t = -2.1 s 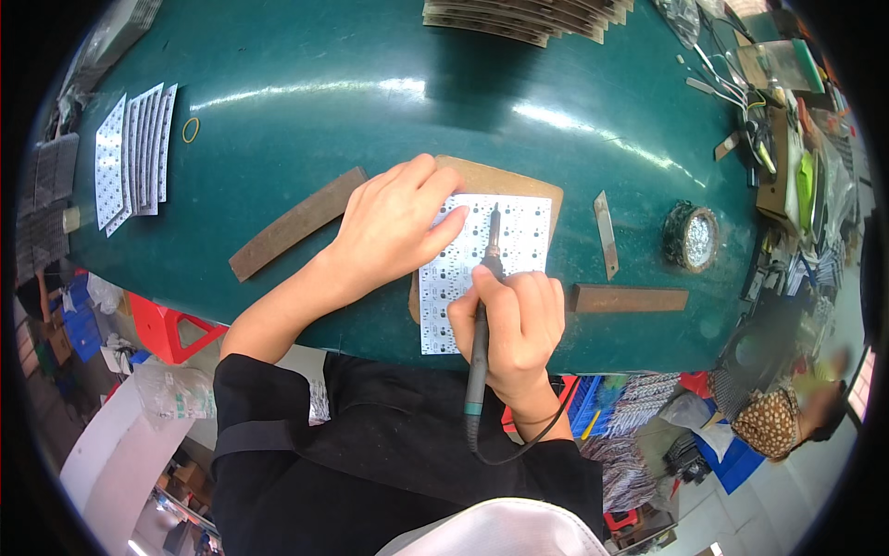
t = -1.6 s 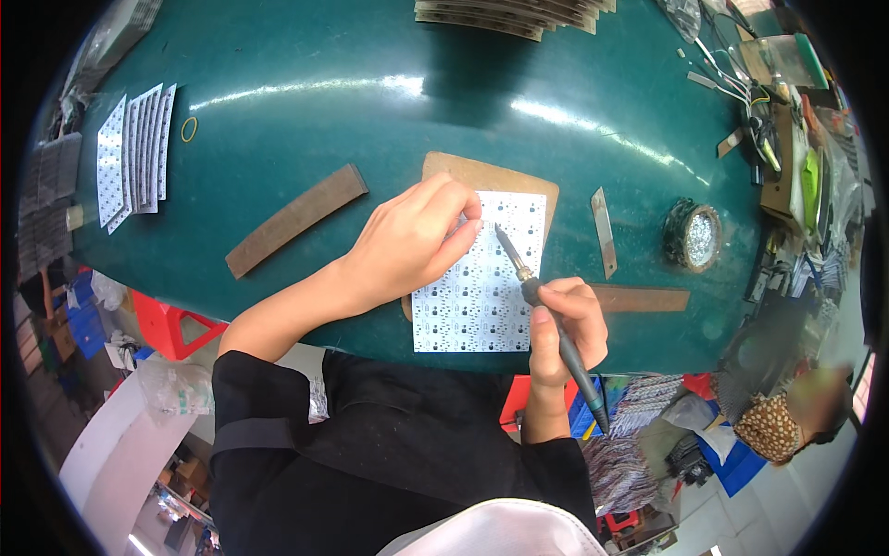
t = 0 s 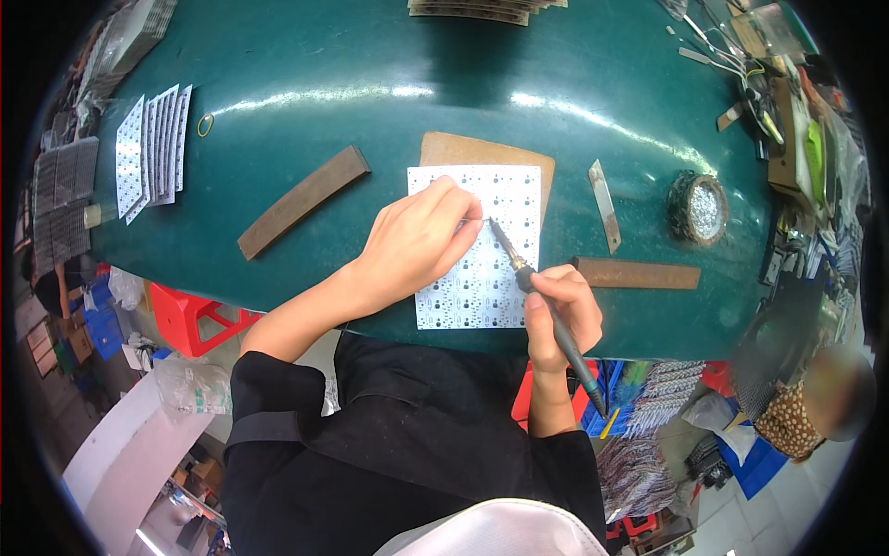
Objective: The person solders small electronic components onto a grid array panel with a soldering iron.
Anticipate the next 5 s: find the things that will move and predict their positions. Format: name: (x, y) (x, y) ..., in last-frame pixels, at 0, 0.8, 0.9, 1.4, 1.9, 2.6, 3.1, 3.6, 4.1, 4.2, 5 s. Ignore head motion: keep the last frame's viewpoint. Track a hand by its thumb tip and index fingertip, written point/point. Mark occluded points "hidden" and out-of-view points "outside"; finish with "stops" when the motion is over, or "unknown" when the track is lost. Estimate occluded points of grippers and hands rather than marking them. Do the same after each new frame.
soldering iron: (546, 307) (544, 325) (545, 329) (638, 329) (540, 327) (546, 313) (584, 267) (548, 350) (541, 347) (541, 350) (536, 372)
thin solder wire: (485, 221) (482, 242) (482, 245) (465, 242) (479, 241) (475, 243) (477, 252) (480, 262) (483, 264) (484, 266) hidden
left hand: (473, 225)/(469, 216) (474, 246)/(471, 238) (474, 248)/(472, 240) (460, 251)/(458, 241) (469, 248)/(462, 239) (466, 251)/(464, 241) (463, 249)/(460, 237) (470, 268)/(465, 258) (474, 270)/(471, 260) (474, 271)/(472, 263) (475, 290)/(473, 286)
right hand: (528, 292)/(538, 279) (527, 309)/(536, 300) (527, 315)/(535, 303) (628, 313)/(644, 297) (522, 305)/(531, 288) (525, 287)/(535, 274) (545, 243)/(547, 240) (534, 333)/(543, 318) (525, 328)/(532, 314) (525, 331)/(532, 317) (523, 352)/(530, 339)

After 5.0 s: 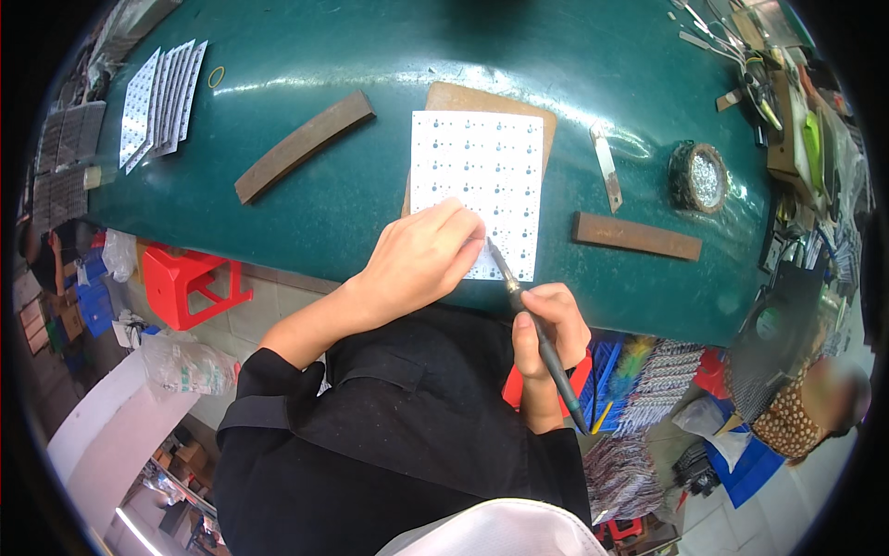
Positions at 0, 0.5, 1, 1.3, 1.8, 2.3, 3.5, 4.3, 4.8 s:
soldering iron: (535, 331) (534, 338) (536, 355) (532, 354) (538, 350) (594, 328) (585, 230) (580, 255) (579, 276)
thin solder wire: hidden hidden (481, 264) (480, 260) (479, 253) hidden (518, 141) (521, 164) (519, 168)
left hand: (472, 243)/(471, 237) (474, 254)/(473, 244) (471, 265)/(467, 258) (474, 270)/(471, 263) (469, 257)/(465, 247) (469, 240)/(467, 225) (510, 146)/(504, 134) (509, 169)/(507, 158) (509, 179)/(506, 168)
right hand: (521, 309)/(530, 295) (521, 316)/(529, 301) (522, 336)/(531, 321) (518, 333)/(525, 318) (525, 328)/(533, 315) (584, 303)/(596, 286) (565, 208)/(575, 189) (562, 234)/(572, 215) (562, 256)/(573, 238)

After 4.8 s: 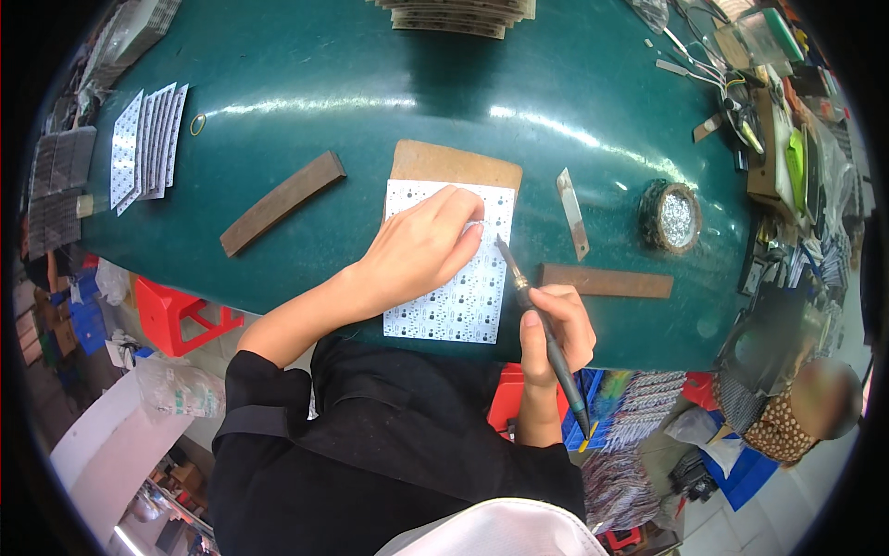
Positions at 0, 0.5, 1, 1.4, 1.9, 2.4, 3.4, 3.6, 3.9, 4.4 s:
soldering iron: (542, 327) (533, 329) (533, 343) (533, 331) (626, 322) (534, 342) (527, 362) (527, 368) (530, 381) (522, 383)
thin solder wire: (485, 222) (486, 239) (482, 253) (486, 241) (483, 248) (481, 255) (479, 281) (478, 287) (478, 294) hidden
left hand: (475, 233)/(472, 224) (476, 243)/(473, 234) (471, 259)/(469, 246) (474, 247)/(470, 235) (469, 260)/(468, 250) (470, 260)/(467, 251) (471, 279)/(470, 272) (473, 284)/(470, 278) (466, 297)/(464, 287) (469, 301)/(468, 295)
right hand: (526, 307)/(536, 290) (518, 310)/(527, 291) (517, 323)/(527, 307) (519, 310)/(529, 294) (619, 305)/(633, 290) (520, 326)/(529, 307) (513, 346)/(522, 329) (513, 352)/(522, 337) (515, 365)/(524, 350) (510, 367)/(519, 353)

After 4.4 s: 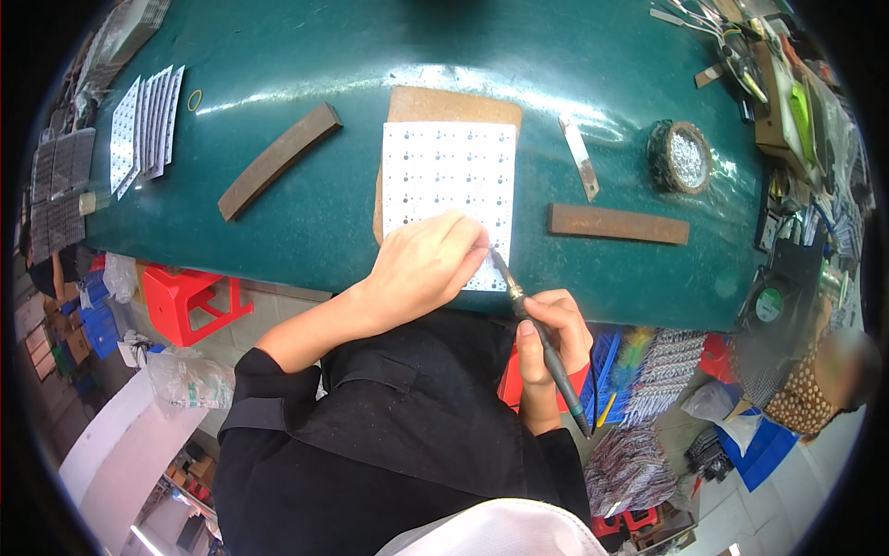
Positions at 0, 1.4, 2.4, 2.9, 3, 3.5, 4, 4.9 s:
soldering iron: (538, 336) (628, 315) (535, 364) (531, 364) (530, 368) (654, 299) (536, 258) (532, 233)
white circuit panel: (447, 206) (447, 206) (447, 206) (447, 206) (447, 206) (447, 206) (435, 190) (127, 131)
left hand: (476, 250)/(475, 242) (469, 271)/(467, 263) (472, 276)/(470, 271) (475, 279)/(472, 275) (475, 281)/(472, 277) (427, 247)/(423, 228) (383, 219)/(379, 192) (89, 128)/(97, 130)
right hand: (523, 319)/(532, 302) (620, 292)/(632, 278) (521, 345)/(530, 333) (519, 345)/(526, 334) (517, 348)/(525, 335) (651, 263)/(665, 249) (509, 240)/(515, 233) (483, 264)/(517, 240)

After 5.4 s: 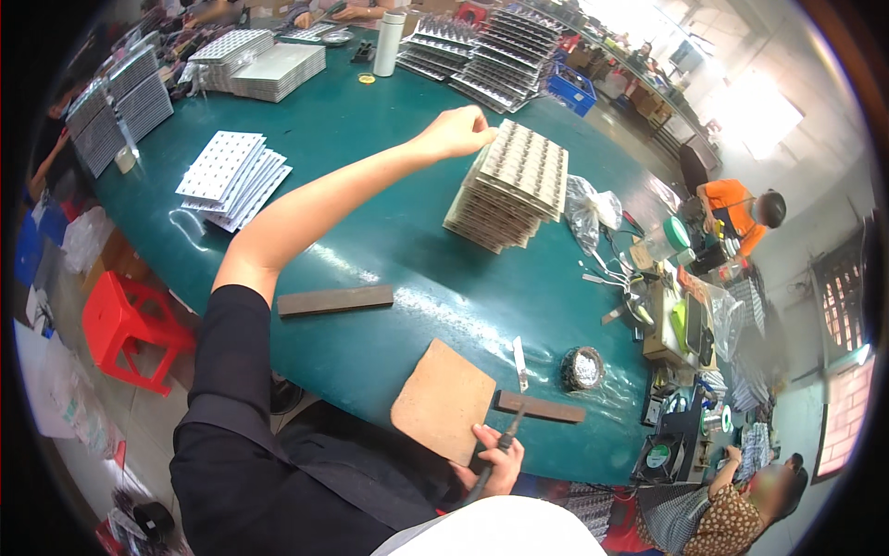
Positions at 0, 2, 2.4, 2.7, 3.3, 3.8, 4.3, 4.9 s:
soldering iron: (497, 452) (543, 404) (516, 412) (511, 417) (461, 377) (485, 370) (522, 400) (460, 377)
beige circuit panel with metal components: (526, 165) (451, 324) (449, 356) (445, 356) (454, 362) (452, 368) (444, 347) (451, 342)
left hand: (497, 131)/(477, 135) (410, 308)/(416, 299) (403, 364)/(408, 355) (399, 358)/(403, 350) (416, 365)/(415, 363) (418, 369)/(417, 365) (406, 335)/(404, 335) (416, 337)/(414, 334)
right hand: (448, 458)/(483, 456) (534, 391)/(539, 389) (497, 403)/(515, 396) (486, 403)/(512, 398) (435, 375)/(440, 372) (463, 370)/(469, 360) (486, 389)/(501, 392) (434, 376)/(440, 368)

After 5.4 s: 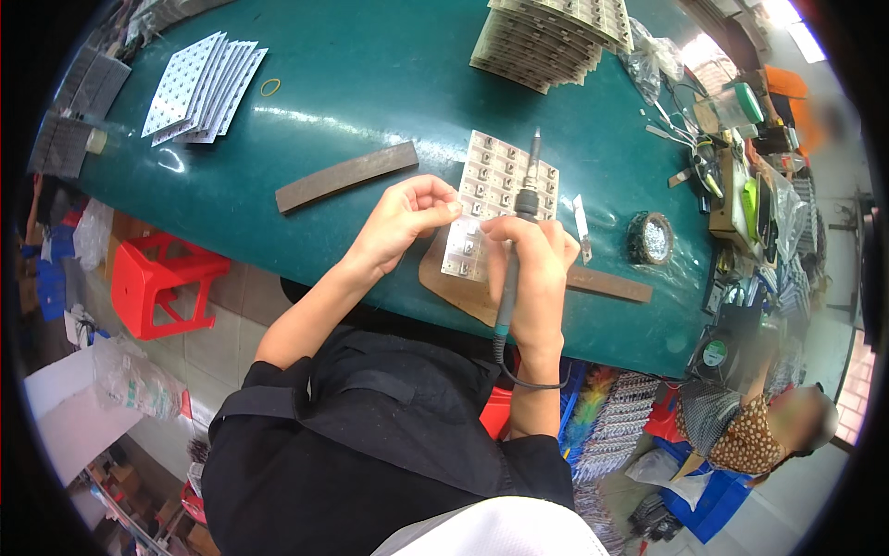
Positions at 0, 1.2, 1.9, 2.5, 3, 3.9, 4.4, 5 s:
soldering iron: (518, 243) (560, 209) (594, 216) (508, 325) (611, 353) (594, 246) (598, 242) (603, 231)
brown backing board: (481, 263) (481, 263) (484, 257) (486, 254) (545, 293) (506, 228) stops
beige circuit panel with metal components: (501, 210) (489, 237) (489, 239) (453, 173) (444, 163) hidden hidden hidden
left hand: (461, 207)/(456, 205) (442, 223)/(441, 218) (437, 217)/(436, 216) (394, 161)/(399, 163) (385, 156)/(388, 157) (441, 235)/(445, 228) (433, 240)/(441, 230) (454, 247)/(461, 232)
right hand: (491, 245)/(497, 231) (539, 223)/(544, 208) (573, 212)/(580, 203) (470, 346)/(503, 329) (580, 331)/(603, 352) (573, 219)/(589, 228) (566, 215)/(589, 223) (562, 210)/(593, 209)

